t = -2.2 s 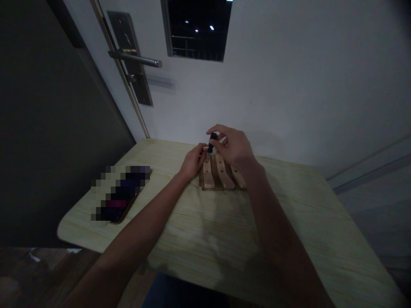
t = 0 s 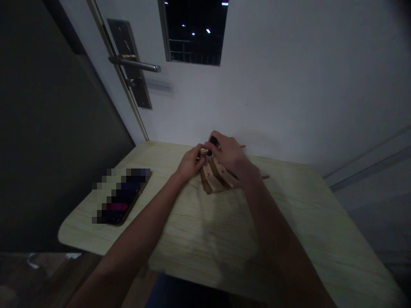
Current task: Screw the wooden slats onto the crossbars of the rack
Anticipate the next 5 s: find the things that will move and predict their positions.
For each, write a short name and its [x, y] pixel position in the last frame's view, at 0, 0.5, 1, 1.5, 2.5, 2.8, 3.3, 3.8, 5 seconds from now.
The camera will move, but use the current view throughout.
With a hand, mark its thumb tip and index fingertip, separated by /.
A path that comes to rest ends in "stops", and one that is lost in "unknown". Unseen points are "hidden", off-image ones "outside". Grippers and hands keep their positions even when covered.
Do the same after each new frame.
black-handled screwdriver: [211, 149] [219, 157] [223, 161] [225, 159] [224, 158] [224, 159] stops
wooden slatted rack: [223, 171] [225, 173] [229, 167] stops
left hand: [205, 157]/[208, 149] [209, 170]/[206, 167] [217, 183]/[215, 171] [216, 183]/[213, 173] [214, 179]/[213, 174] stops
right hand: [207, 144]/[209, 145] [217, 151]/[214, 148] [224, 161]/[219, 142] [227, 162]/[225, 143] [223, 162]/[226, 143] [219, 165]/[225, 144] [221, 166]/[225, 143] [222, 165]/[224, 145] [217, 166]/[220, 147]

